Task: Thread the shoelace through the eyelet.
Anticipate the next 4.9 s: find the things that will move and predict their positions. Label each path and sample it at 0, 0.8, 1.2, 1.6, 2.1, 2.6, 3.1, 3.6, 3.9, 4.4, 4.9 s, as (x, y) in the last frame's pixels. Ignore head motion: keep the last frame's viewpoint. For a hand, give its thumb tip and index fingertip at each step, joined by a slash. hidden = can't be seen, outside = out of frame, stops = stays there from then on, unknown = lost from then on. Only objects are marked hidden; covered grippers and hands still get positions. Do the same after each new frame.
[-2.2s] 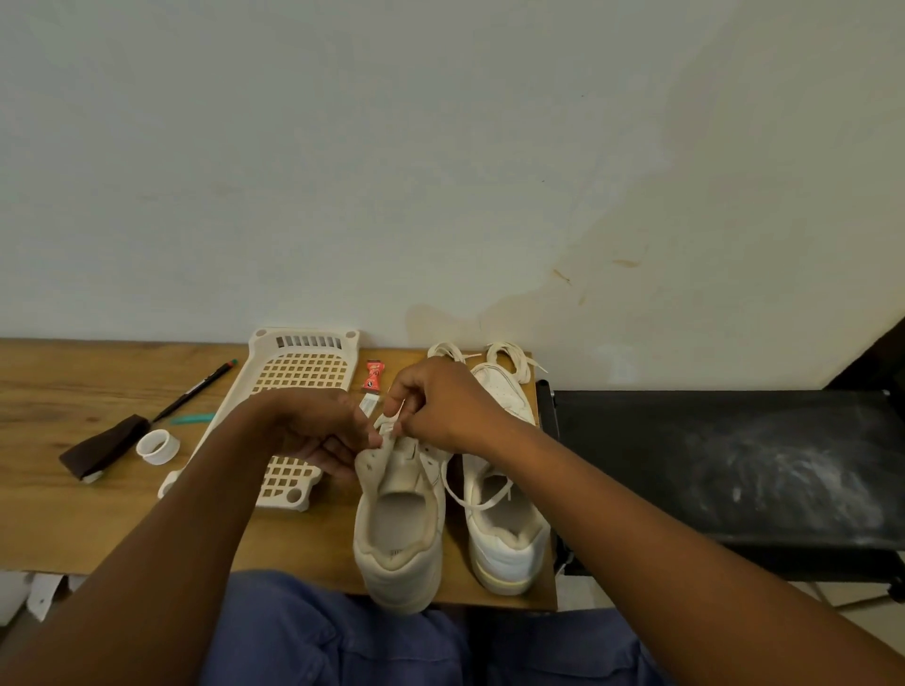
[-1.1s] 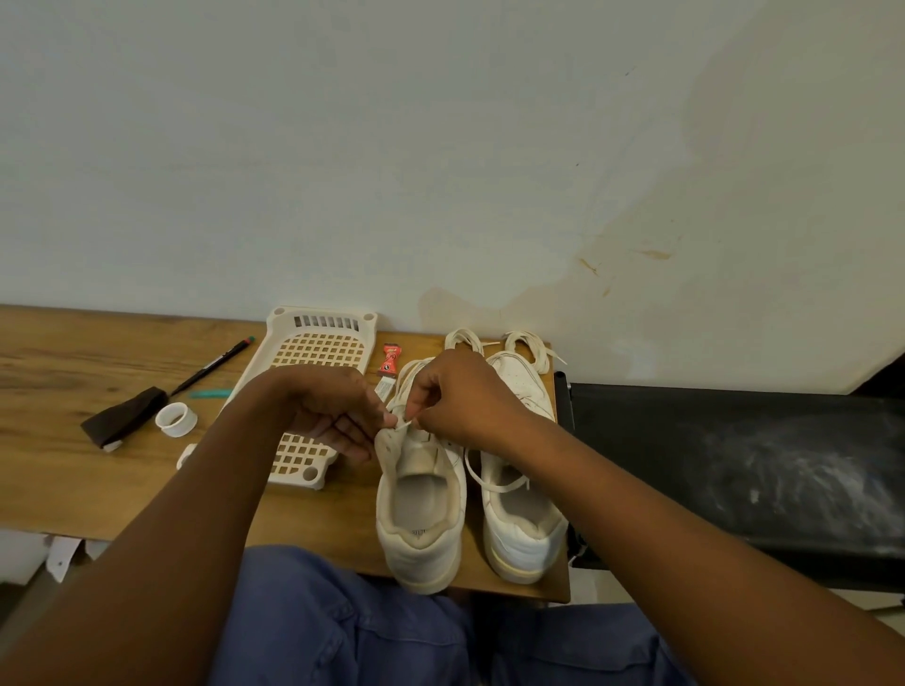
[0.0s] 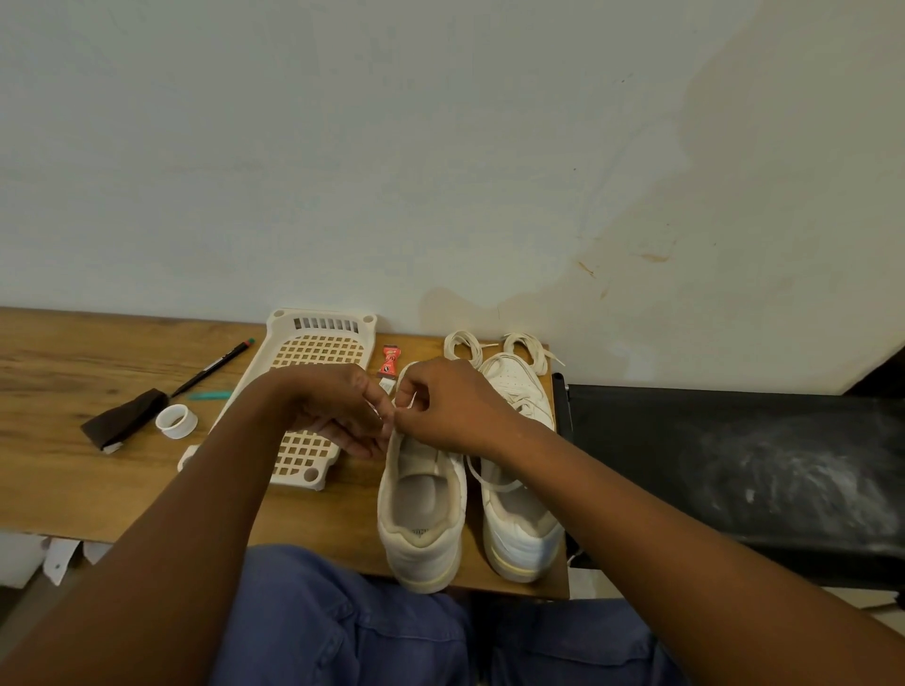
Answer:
white shoelace: (396, 406) (390, 404) (387, 393) (395, 367) (407, 348) (414, 347) (405, 349) (403, 371) (402, 419) (422, 421) (441, 424)
left hand: (373, 432)/(391, 432) (393, 394)/(387, 411) (372, 320)/(373, 347) (314, 287)/(348, 290) (385, 321)/(400, 255) (393, 317)/(419, 279) (401, 325)/(425, 299) (432, 335)/(432, 337) (429, 400)/(432, 413) (434, 439)/(433, 438) (439, 431)/(437, 439)
right hand: (385, 415)/(400, 412) (398, 471)/(408, 413) (409, 471)/(405, 405) (432, 378)/(431, 375) (408, 327)/(411, 313) (432, 336)/(430, 327) (421, 326)/(421, 316) (458, 358)/(462, 366) (428, 433)/(452, 433) (477, 440)/(464, 431) (467, 441)/(461, 434)

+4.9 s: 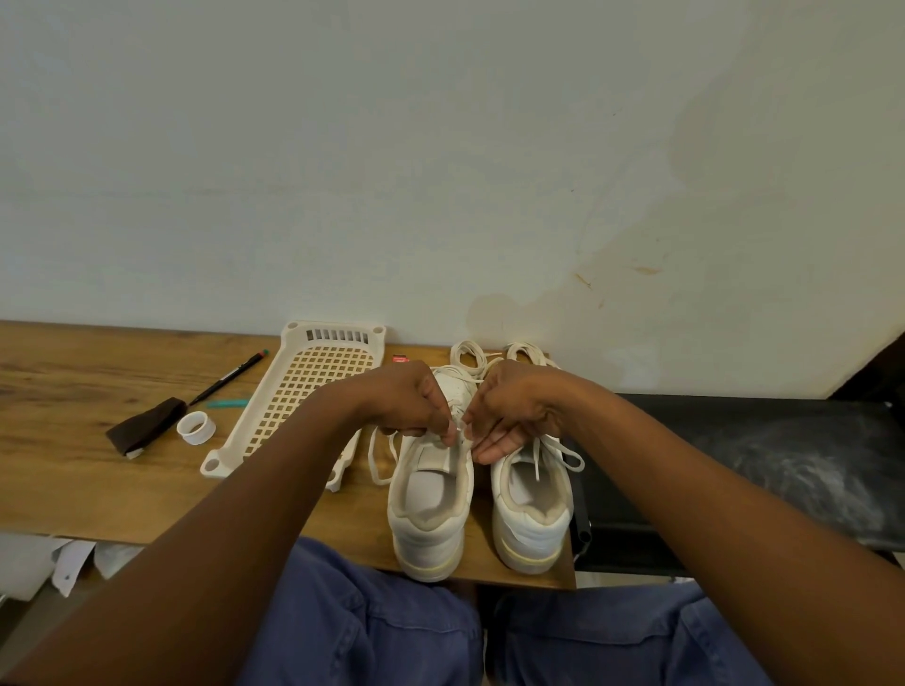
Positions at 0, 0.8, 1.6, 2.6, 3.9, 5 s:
white shoelace: (452, 424) (460, 396) (474, 380) (419, 417) (391, 413) (406, 426)
left hand: (452, 430)/(449, 438) (461, 436)/(462, 410) (448, 443)/(463, 412) (394, 436)/(393, 437) (339, 383)/(354, 381) (379, 422)/(374, 420)
right hand: (478, 440)/(471, 434) (478, 374)/(477, 386) (496, 353)/(501, 367) (428, 418)/(426, 417) (393, 454)/(415, 426) (455, 430)/(454, 373)

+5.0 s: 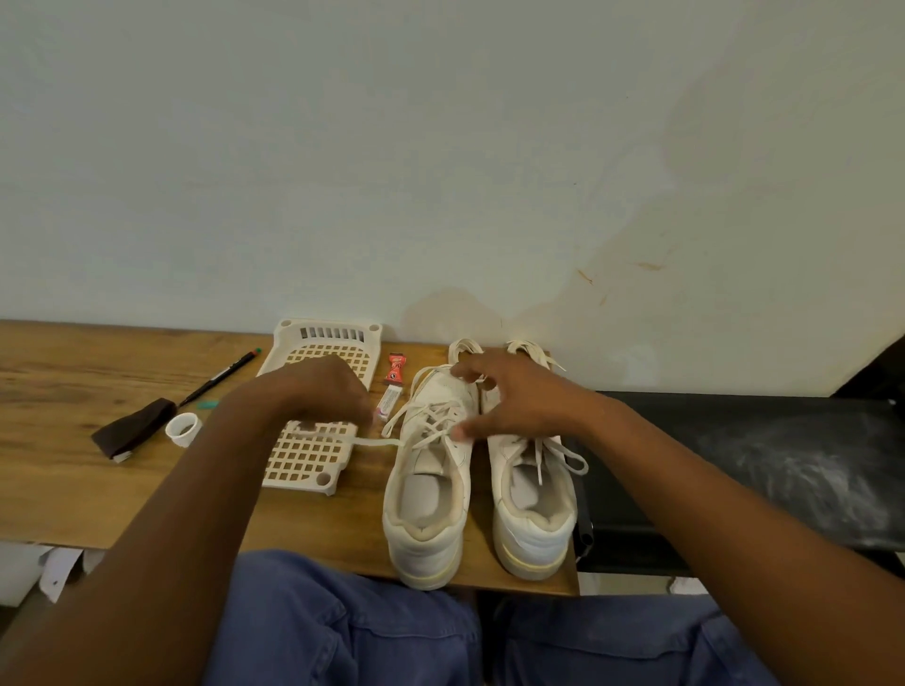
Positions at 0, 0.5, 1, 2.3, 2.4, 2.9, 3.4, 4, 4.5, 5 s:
white shoelace: (403, 427) (446, 383) (436, 343) (427, 416) (431, 416) (446, 414) (451, 415) (444, 415) (441, 407) (431, 400)
left hand: (376, 423)/(370, 421) (440, 375)/(449, 348) (414, 338)/(422, 352) (438, 391)/(437, 385) (438, 400)/(441, 395) (442, 416)/(449, 392) (439, 413)/(446, 377) (438, 413)/(450, 384) (441, 398)/(437, 375) (417, 347)/(413, 346)
right hand: (454, 432)/(453, 373) (487, 380)/(482, 372) (496, 306)/(496, 329) (439, 419)/(459, 414) (450, 417)/(462, 416) (475, 418)/(465, 426) (475, 418)/(465, 429) (464, 418)/(466, 416) (461, 384)/(472, 401) (461, 344)/(463, 348)

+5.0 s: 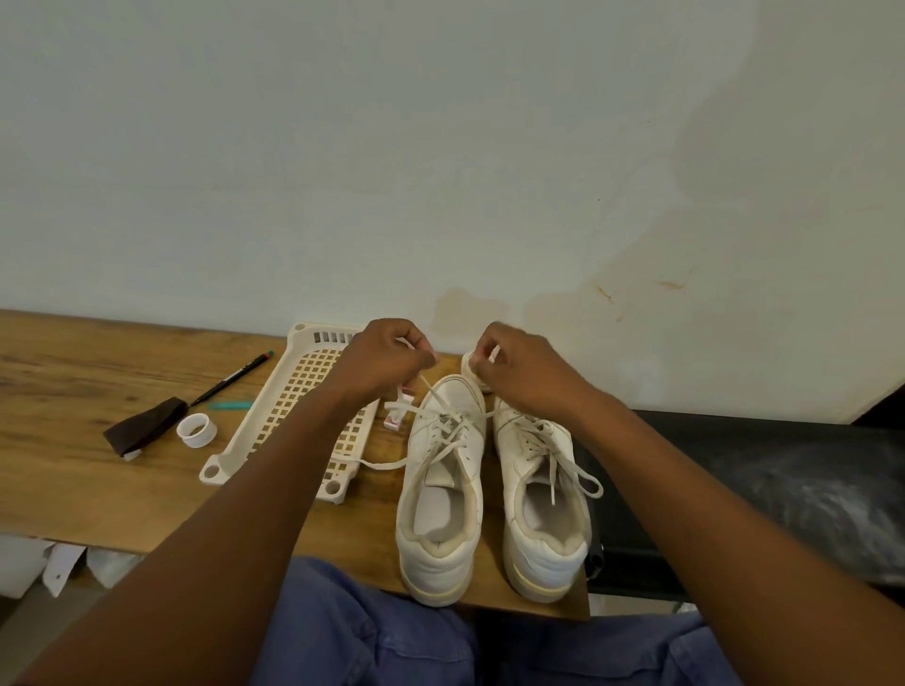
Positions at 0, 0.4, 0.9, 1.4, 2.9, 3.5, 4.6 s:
white shoelace: (445, 413) (453, 415) (484, 389) (510, 331) (446, 430) (427, 435) (427, 447)
left hand: (434, 358)/(429, 357) (427, 381)/(439, 366) (411, 373)/(423, 368) (430, 415)/(437, 403) (421, 431)/(418, 437) stops
right hand: (478, 357)/(479, 361) (493, 389)/(513, 394) (527, 306)/(522, 332) (573, 231)/(567, 248) (475, 401)/(450, 404) (443, 424)/(433, 426) (442, 430)/(463, 417)

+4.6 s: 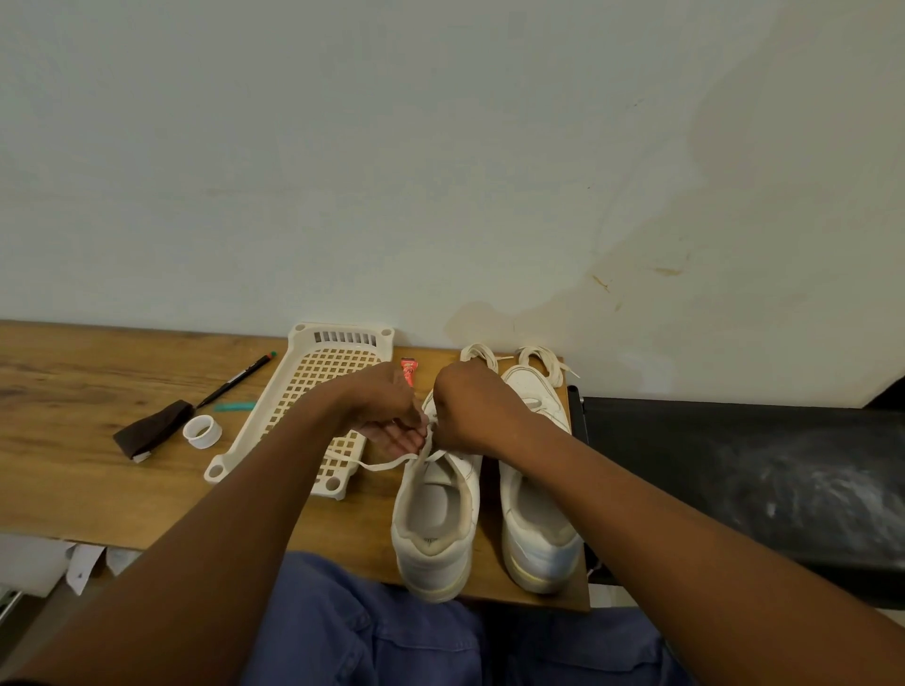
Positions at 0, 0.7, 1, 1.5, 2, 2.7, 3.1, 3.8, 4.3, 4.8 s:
white shoelace: (424, 441) (430, 443) (430, 440) (424, 419) (416, 360) (396, 437) (385, 422) (436, 436) (446, 435) (449, 436)
left hand: (412, 424)/(419, 432) (417, 434)/(424, 432) (409, 431)/(419, 433) (431, 366)/(424, 377) (398, 277)/(401, 304) (372, 333)/(384, 373) (420, 357)/(434, 354) (438, 427)/(437, 425) (447, 428)/(439, 430) (436, 434)/(441, 437)
right hand: (439, 424)/(458, 411) (434, 433)/(454, 428) (446, 421)/(452, 426) (453, 447)/(466, 381) (440, 458)/(461, 402) (453, 451)/(462, 406) (437, 417)/(470, 419) (479, 428)/(476, 441) stops

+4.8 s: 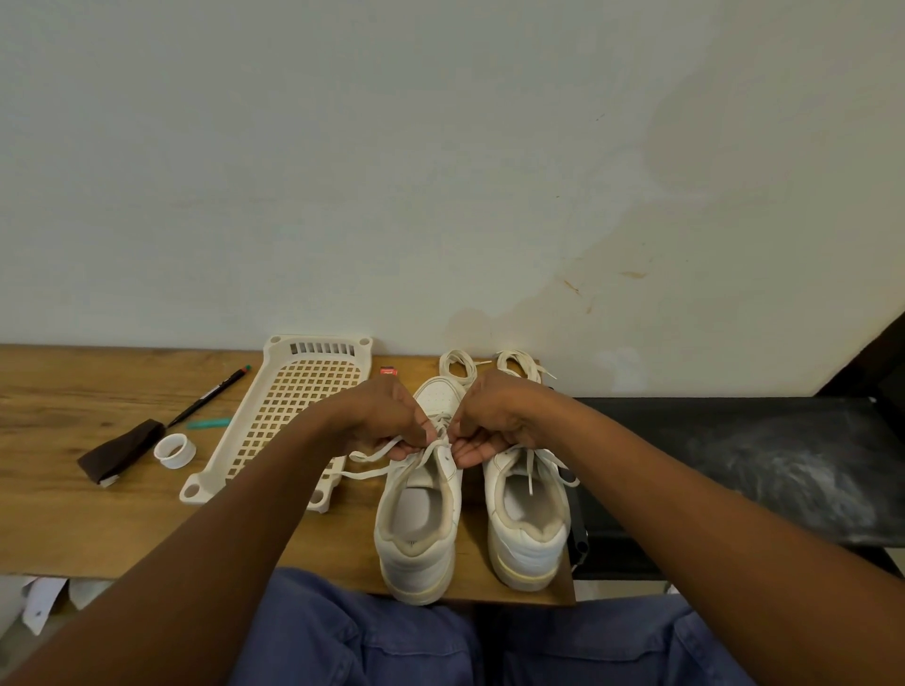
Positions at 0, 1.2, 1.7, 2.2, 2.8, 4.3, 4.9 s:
white shoelace: (431, 441) (438, 421) (467, 429) (450, 426) (404, 450) (399, 425) (382, 447)
left hand: (418, 440)/(424, 443) (425, 395)/(435, 379) (427, 426)/(411, 430) (421, 445)/(397, 457) (390, 448)/(391, 453) (386, 360)/(379, 387) (337, 348)/(371, 358)
right hand: (465, 434)/(456, 442) (471, 427)/(475, 425) (505, 296)/(496, 318) (460, 378)/(447, 371) (411, 445)/(423, 443) (430, 482)/(439, 385) (423, 481)/(445, 416)

